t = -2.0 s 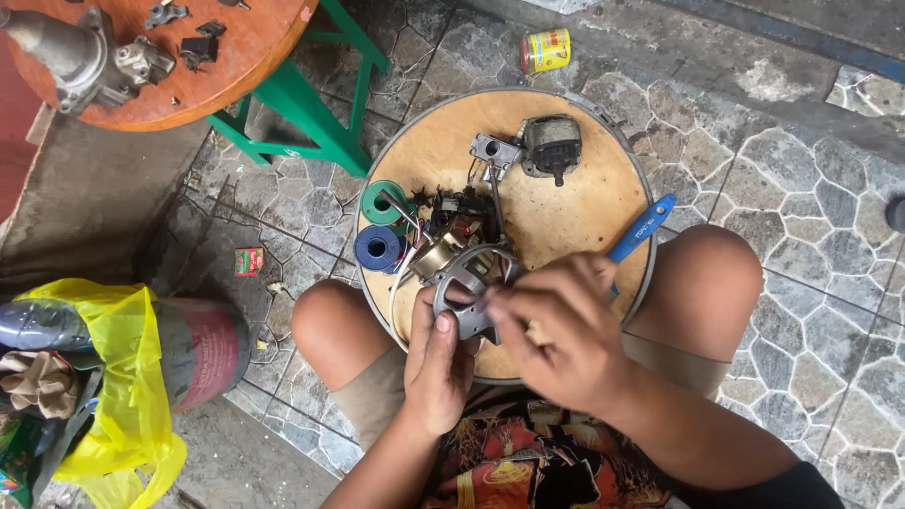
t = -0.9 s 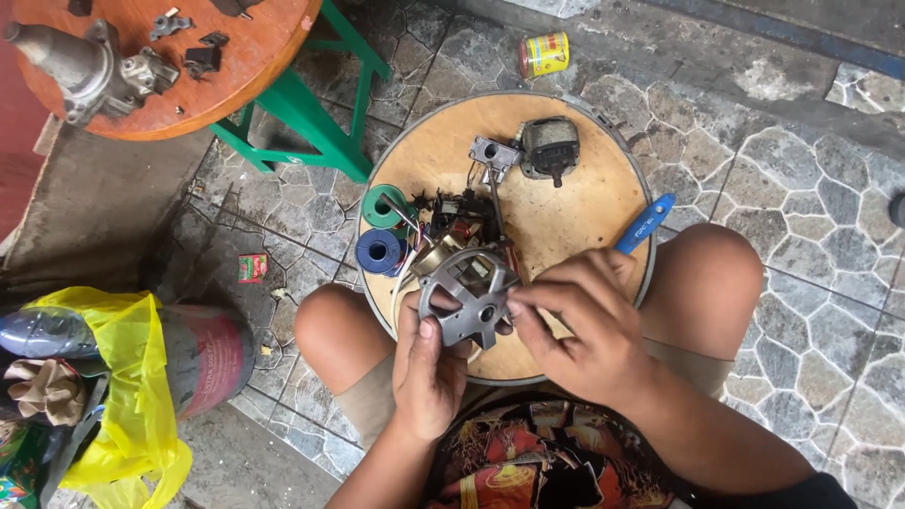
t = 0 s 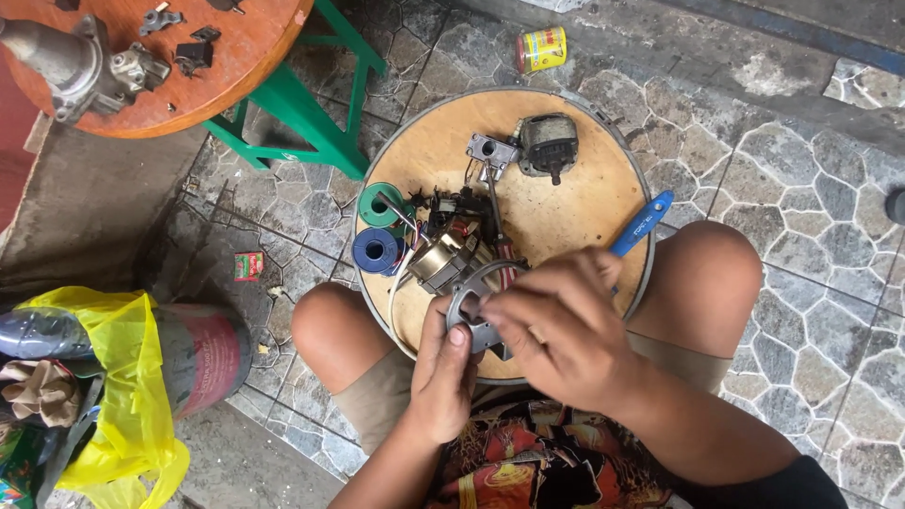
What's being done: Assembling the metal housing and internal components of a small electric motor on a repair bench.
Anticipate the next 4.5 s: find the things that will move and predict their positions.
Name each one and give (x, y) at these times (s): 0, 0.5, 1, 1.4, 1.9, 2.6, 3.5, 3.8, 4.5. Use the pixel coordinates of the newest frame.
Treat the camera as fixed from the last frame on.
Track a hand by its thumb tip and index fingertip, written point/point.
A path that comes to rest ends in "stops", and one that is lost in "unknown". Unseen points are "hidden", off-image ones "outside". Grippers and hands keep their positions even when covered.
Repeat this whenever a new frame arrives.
round spoked metal motor end cover: (482, 303) (463, 295) (469, 290) (492, 287) (540, 300) (524, 266) stops
silver and black gearbox housing with stem: (489, 154) (489, 154) (489, 154) (489, 154) (489, 154) (489, 154) (429, 224) (412, 260) (428, 301)
small dark strip of sandpaper: (478, 307) (483, 307) (501, 305) (506, 313) (566, 195) (509, 203) (554, 218) (515, 248) (471, 291)
left hand: (461, 334)/(485, 312) (416, 305)/(441, 298) (430, 323)/(448, 306) (492, 334)/(474, 321) (518, 354)/(502, 346) (522, 278)/(521, 256) (415, 242)/(421, 187) (397, 262)/(430, 217) (437, 282)/(457, 262)
right hand: (484, 316)/(494, 303) (496, 312)/(493, 301) (505, 323)/(508, 310) (514, 322)/(524, 308) (575, 201)/(577, 191) (522, 203)/(517, 188) (561, 212)/(548, 199) (535, 254)/(523, 231) (484, 309)/(480, 290)

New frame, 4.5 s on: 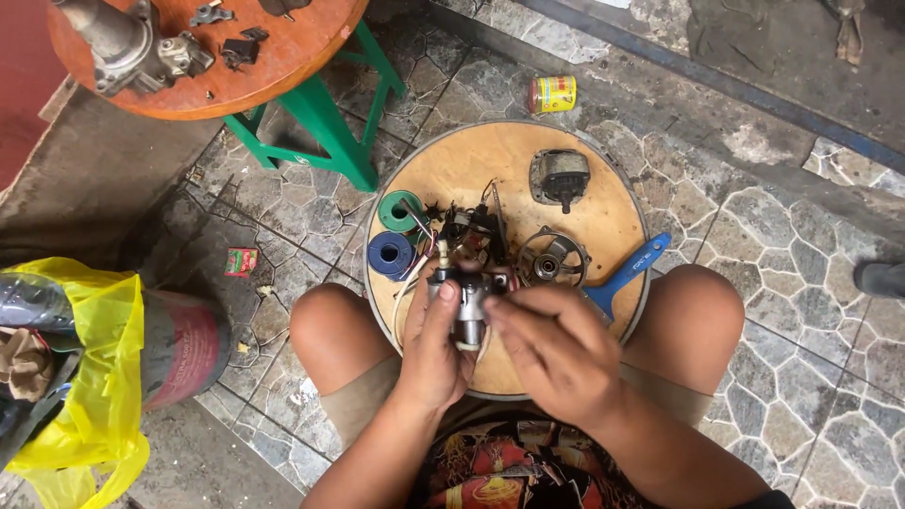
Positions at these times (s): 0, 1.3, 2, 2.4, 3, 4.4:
silver and black gearbox housing with stem: (464, 301) (473, 295) (499, 328) (497, 323) (500, 321) (496, 313)
small dark strip of sandpaper: (488, 300) (543, 298) (522, 316) (514, 326) (541, 282) (518, 282)
left hand: (453, 289)/(472, 273) (437, 271)/(465, 246) (485, 277)/(503, 283) (483, 275)/(505, 281) (475, 270)/(507, 268) (516, 312)/(509, 303)
right hand: (498, 319)/(499, 300) (562, 313)/(562, 285) (506, 337)/(530, 308) (497, 342)/(523, 321) (556, 290)/(581, 276) (533, 289)/(537, 268)

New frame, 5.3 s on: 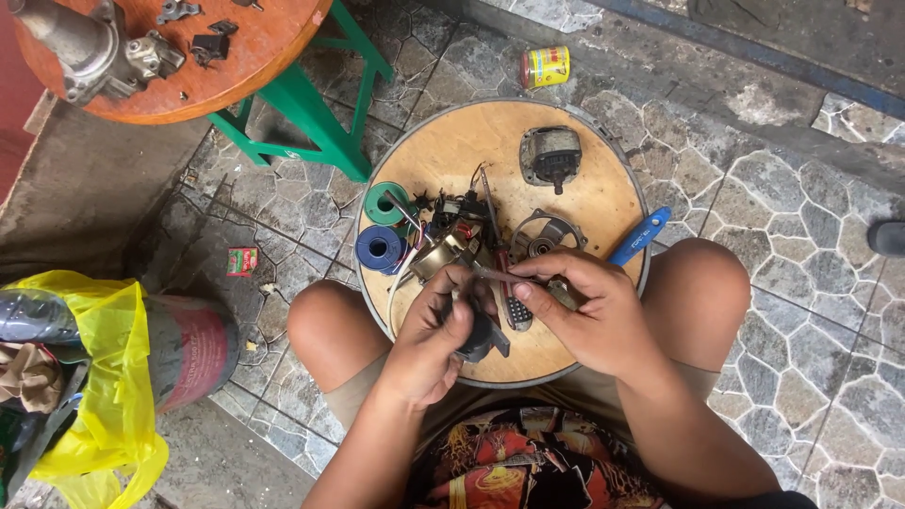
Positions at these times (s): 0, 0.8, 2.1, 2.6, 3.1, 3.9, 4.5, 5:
silver and black gearbox housing with stem: (478, 329) (466, 319) (476, 309) (480, 298) (472, 303) (464, 300) (454, 297) (447, 300)
small dark strip of sandpaper: (496, 276) (500, 280) (520, 286) (511, 286) (496, 303) (482, 314) (512, 308) (513, 303)
left hand: (462, 303)/(480, 291) (473, 292)/(465, 280) (450, 263)/(476, 273) (451, 281)/(472, 258) (452, 283)/(467, 263) (441, 278)/(454, 260) (425, 266)/(447, 256) (423, 270)/(446, 256)
right hand: (515, 291)/(512, 271) (521, 286)/(519, 277) (516, 302)/(518, 274) (522, 287)/(516, 274) (517, 309)/(499, 300) (490, 326)/(491, 303) (517, 314)/(519, 298) (523, 314)/(524, 289)

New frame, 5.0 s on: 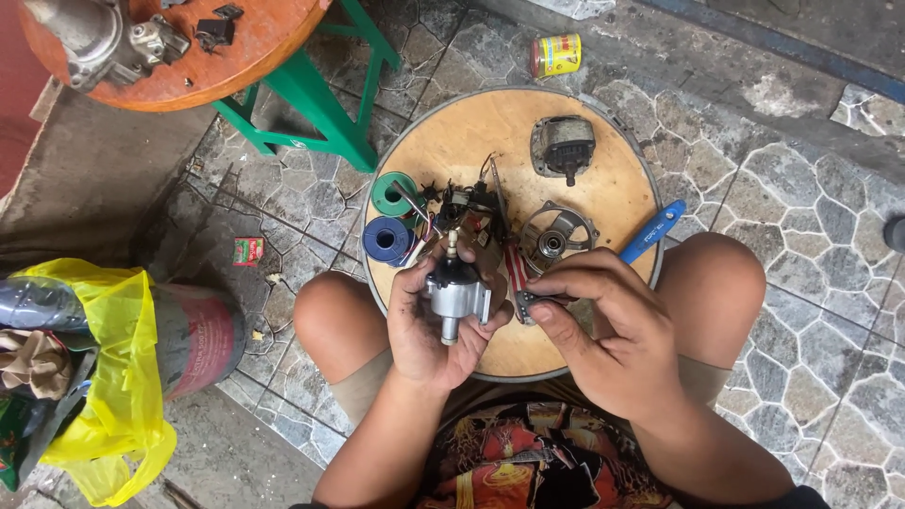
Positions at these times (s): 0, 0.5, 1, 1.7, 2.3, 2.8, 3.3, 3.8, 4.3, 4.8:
silver and black gearbox housing with stem: (455, 294) (469, 284) (466, 288) (491, 287) (491, 291) (490, 292) (487, 290) (487, 293) stops
small dark strip of sandpaper: (525, 300) (528, 296) (506, 293) (529, 273) (520, 282) (511, 291) stops
left hand: (432, 264)/(455, 249) (432, 253)/(457, 255) (451, 286)/(441, 260) (502, 299)/(499, 256) (489, 295)/(496, 264) (491, 302)/(495, 274) (486, 294)/(493, 264) (482, 296)/(492, 270) stops
right hand: (535, 310)/(536, 285) (535, 307)/(542, 285) (514, 306)/(519, 289) (539, 282)/(533, 275) (535, 285)/(522, 277) (527, 304)/(519, 286) (541, 299)/(506, 294) (550, 296)/(516, 290) stops

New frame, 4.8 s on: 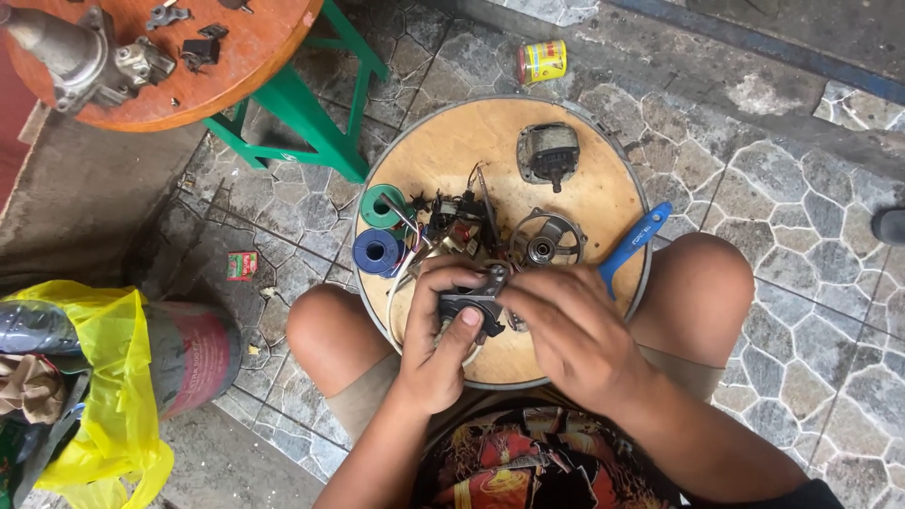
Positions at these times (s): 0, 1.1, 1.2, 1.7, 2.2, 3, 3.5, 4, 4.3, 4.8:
small dark strip of sandpaper: (499, 296) (520, 295) (517, 300) (514, 314) (528, 281) (504, 285) (501, 287) (495, 292) (492, 312) (496, 300)
left hand: (466, 308)/(475, 280) (459, 334)/(458, 276) (458, 336)/(457, 286) (471, 332)/(453, 305) (460, 317)/(479, 257) (477, 305)/(491, 259) (467, 301)/(485, 262) (471, 307)/(490, 269) (461, 306)/(478, 267) (460, 307)/(481, 270)
right hand: (535, 302)/(497, 298) (542, 294)/(532, 280) (541, 303)/(529, 289) (532, 318)/(524, 302) (546, 285)/(541, 268) (533, 288)/(503, 284) (521, 294)/(510, 279) (512, 306)/(505, 290) (518, 323)/(498, 308) (507, 311)/(500, 294)

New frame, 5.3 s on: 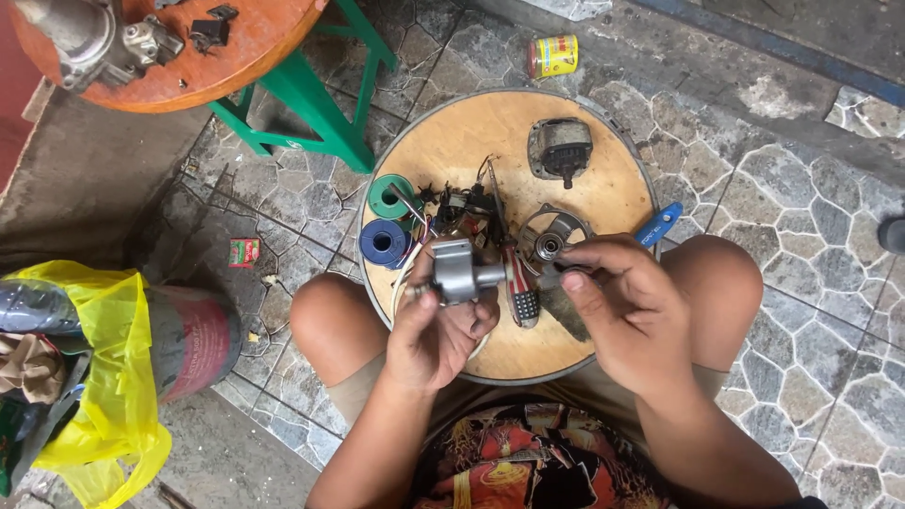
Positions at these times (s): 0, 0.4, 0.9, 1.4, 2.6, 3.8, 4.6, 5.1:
silver and black gearbox housing with stem: (457, 273) (474, 273) (472, 284) (476, 283) (475, 301) (486, 282) stops
small dark strip of sandpaper: (554, 274) (506, 287) (532, 280) (538, 277) (528, 291) (511, 321) (511, 329) (510, 334)
left hand: (430, 299)/(458, 246) (443, 287)/(465, 262) (420, 260)/(480, 255) (422, 264)/(477, 254) (489, 292)/(492, 281) (506, 313)/(481, 249) (493, 312)/(472, 250) (492, 307)/(475, 256)
right hand: (571, 279)/(569, 257) (522, 291)/(516, 279) (535, 292)/(532, 273) (534, 298)/(546, 262) (516, 301)/(519, 278) (535, 297)/(527, 297) (522, 316)/(520, 288) (519, 302)/(513, 297)

